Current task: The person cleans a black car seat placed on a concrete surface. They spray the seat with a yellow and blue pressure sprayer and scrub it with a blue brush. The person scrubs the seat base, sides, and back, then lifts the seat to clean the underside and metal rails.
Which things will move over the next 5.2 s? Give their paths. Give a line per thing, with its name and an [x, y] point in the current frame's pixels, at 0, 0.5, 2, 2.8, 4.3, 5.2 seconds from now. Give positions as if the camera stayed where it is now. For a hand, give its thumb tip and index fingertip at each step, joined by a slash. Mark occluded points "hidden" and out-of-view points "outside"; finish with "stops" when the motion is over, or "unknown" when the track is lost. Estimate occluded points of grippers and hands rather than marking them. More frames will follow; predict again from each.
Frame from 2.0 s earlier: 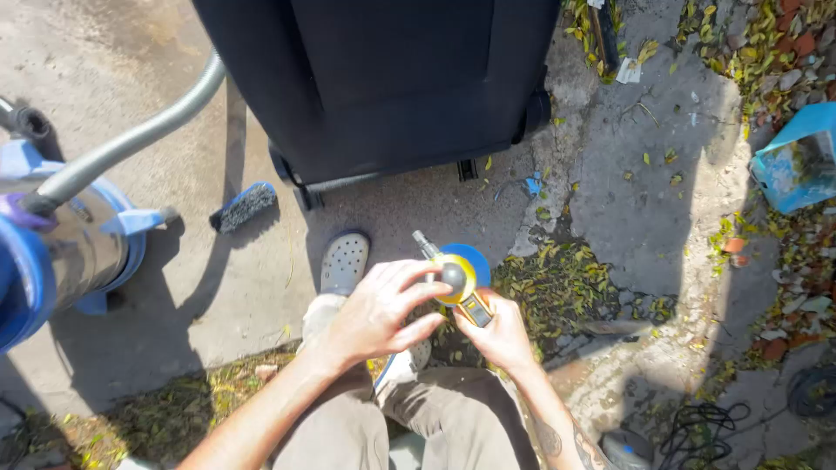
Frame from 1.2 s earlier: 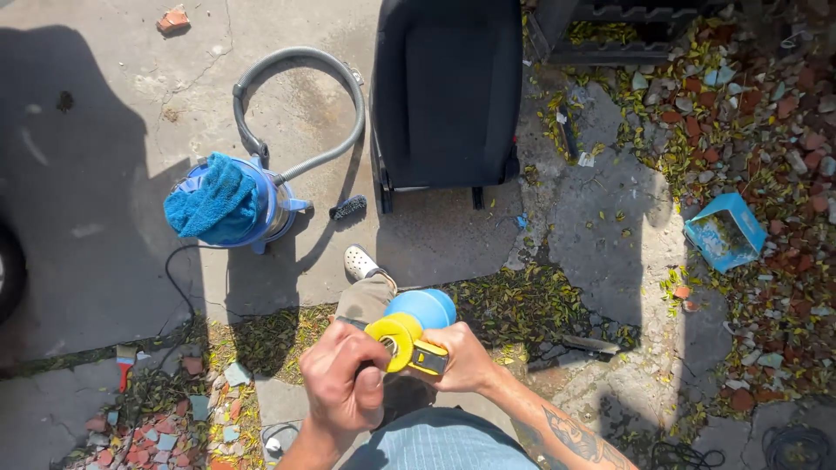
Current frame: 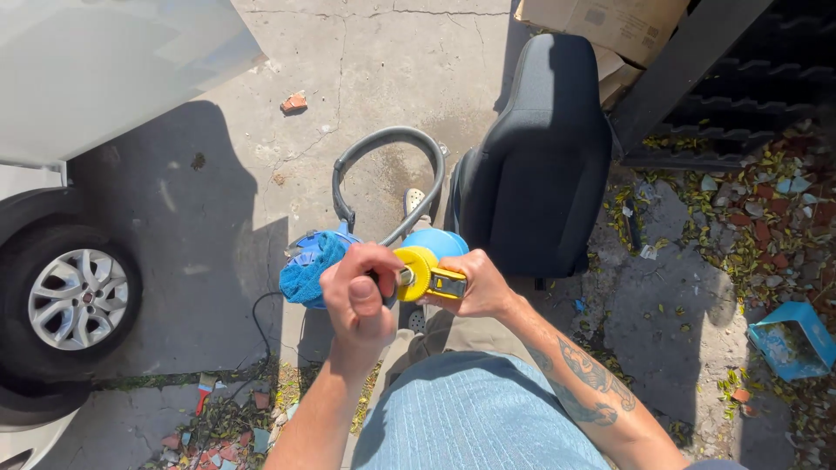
yellow and blue pressure sprayer: [425, 262] [452, 30] outside [370, 58] [407, 117] [410, 213]
left hand: [356, 282]/[404, 271] outside/[445, 8] outside [407, 15]/[378, 5] [437, 80]/[412, 81] [414, 192]/[415, 188]
right hand: [415, 300]/[437, 290] [431, 97]/[452, 89] outside [361, 27]/[347, 45] [376, 115]/[363, 125] [397, 221]/[397, 215]

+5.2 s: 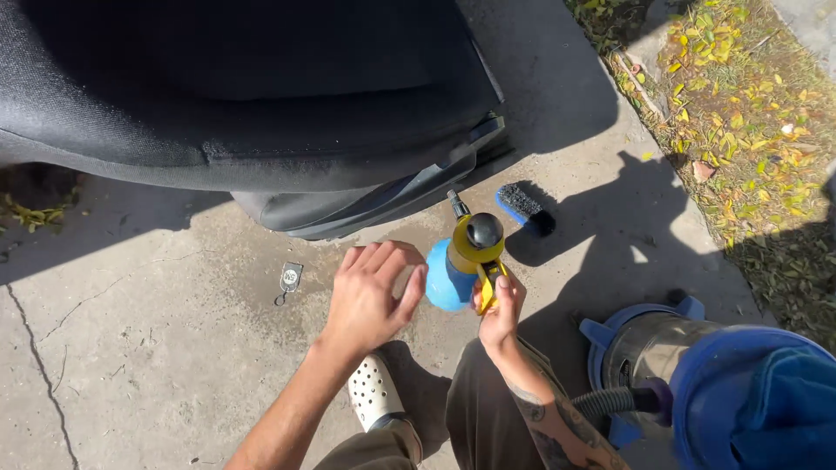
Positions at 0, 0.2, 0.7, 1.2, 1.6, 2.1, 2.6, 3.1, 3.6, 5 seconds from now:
yellow and blue pressure sprayer: [464, 258] [487, 247] [471, 295] [491, 307] [478, 316] [485, 307] [475, 310] [424, 316] [395, 336] outside
left hand: [424, 269]/[410, 273] [414, 301]/[417, 291] [445, 360]/[448, 351] [459, 374]/[463, 373] [461, 372]/[468, 373] [461, 371]/[466, 372] [472, 349]/[479, 330] [435, 338]/[449, 333] [416, 356]/[434, 352] outside
right hand: [502, 276]/[483, 285] [517, 256]/[499, 265] [506, 317]/[488, 317] [533, 319]/[513, 334] [523, 320]/[507, 344] [524, 309]/[507, 328] [509, 308]/[498, 326] [439, 345]/[447, 346] [443, 287]/[438, 252] [443, 283]/[438, 253]

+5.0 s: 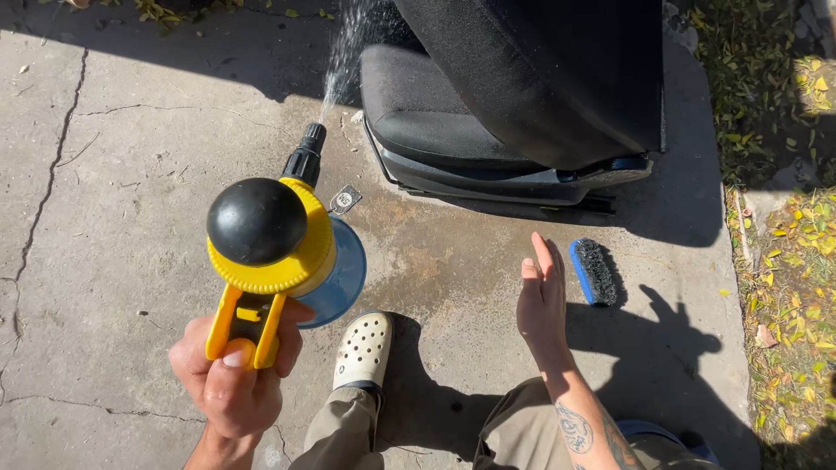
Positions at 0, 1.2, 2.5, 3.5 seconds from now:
yellow and blue pressure sprayer: [290, 252] [313, 260] [379, 292] [326, 230]
blue scrub brush: [592, 272] [592, 272] [591, 278] [458, 173]
left hand: [239, 350]/[276, 357] [252, 372]/[307, 320] [344, 364]/[375, 348] [460, 198]/[424, 126]
right hand: [529, 265]/[535, 237] [538, 266]/[540, 239] [569, 292]/[602, 294] [452, 275]/[468, 204]

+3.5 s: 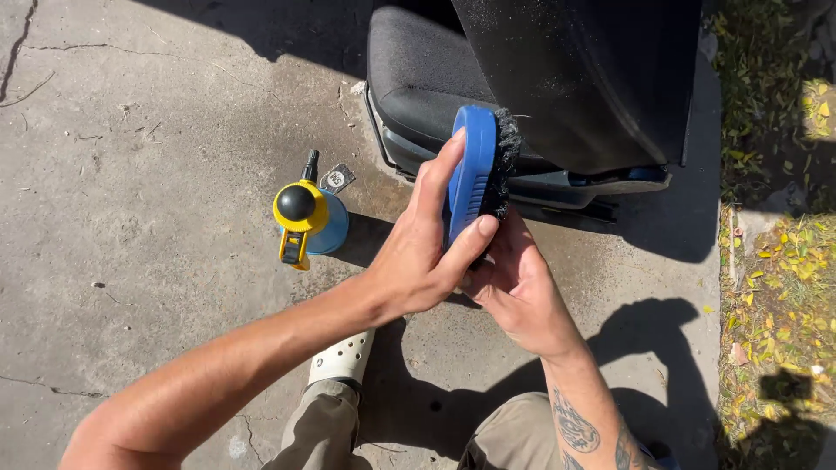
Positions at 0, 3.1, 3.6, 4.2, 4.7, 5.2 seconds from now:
blue scrub brush: [479, 180] [521, 165] [580, 188] [595, 166] [574, 187] [556, 178]
left hand: [481, 211]/[450, 125] [542, 177]/[519, 149] [555, 190]/[583, 177] [572, 177]/[600, 172] [536, 190]/[569, 194] [531, 187]/[556, 187]
right hand: [458, 292]/[483, 213] [572, 311]/[581, 267] [572, 316]/[580, 271] [562, 208]/[593, 200] [571, 231]/[556, 220] [558, 249]/[551, 245]

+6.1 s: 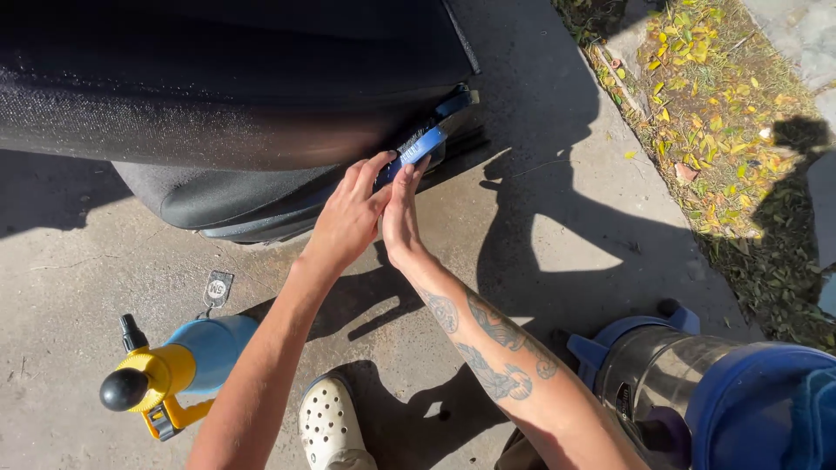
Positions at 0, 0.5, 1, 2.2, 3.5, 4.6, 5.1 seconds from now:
blue scrub brush: [411, 154] [462, 84] [420, 138] [435, 115] [394, 155] [384, 136] [365, 113]
left hand: [383, 193]/[402, 170] [328, 292]/[333, 264] [270, 271]/[251, 241] [192, 316]/[151, 293] [201, 329]/[179, 310] [166, 338]/[129, 325] [232, 315]/[201, 298]
right hand: [410, 160]/[427, 150] [421, 115]/[458, 97] [404, 133]/[446, 121] [392, 135]/[439, 114] [365, 166]/[407, 156] [348, 159]/[399, 135] [331, 150]/[367, 109]

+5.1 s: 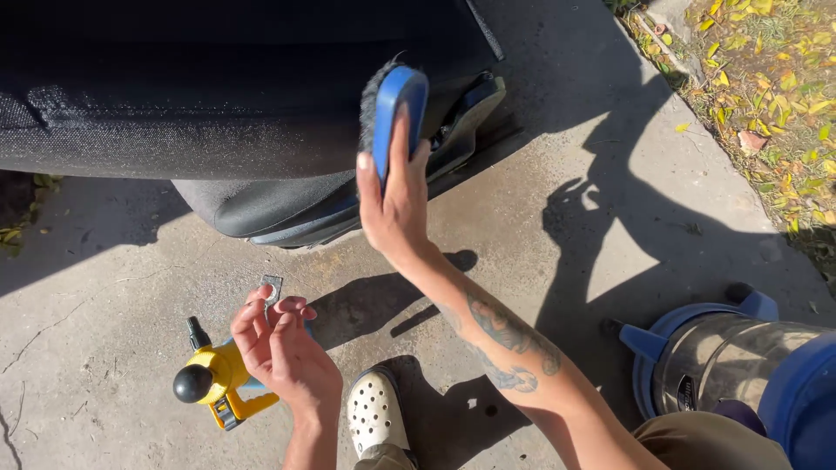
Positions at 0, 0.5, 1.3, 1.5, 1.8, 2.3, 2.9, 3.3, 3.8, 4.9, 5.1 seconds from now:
blue scrub brush: [393, 120] [295, 174] [296, 169] [72, 190] [374, 172] [371, 165] [177, 194] [185, 191] [68, 183] [343, 156] [415, 226]
left hand: [285, 322]/[257, 307] [282, 300]/[255, 281] [343, 180]/[277, 163] [183, 176]/[70, 199] [384, 181]/[383, 160] [370, 172]/[373, 157] [259, 166]/[212, 167] [263, 179]/[211, 188] [178, 171]/[97, 210] [349, 164]/[350, 143] [429, 242]/[430, 216]
right hand: [365, 160]/[396, 116] [307, 196]/[315, 153] [309, 259]/[315, 210] [381, 219]/[396, 183] [470, 57]/[475, 21] [474, 57]/[447, 37] [479, 61]/[451, 40] [484, 64]/[456, 42] [481, 61]/[456, 39] [474, 64]/[453, 41] [447, 85]/[427, 74]

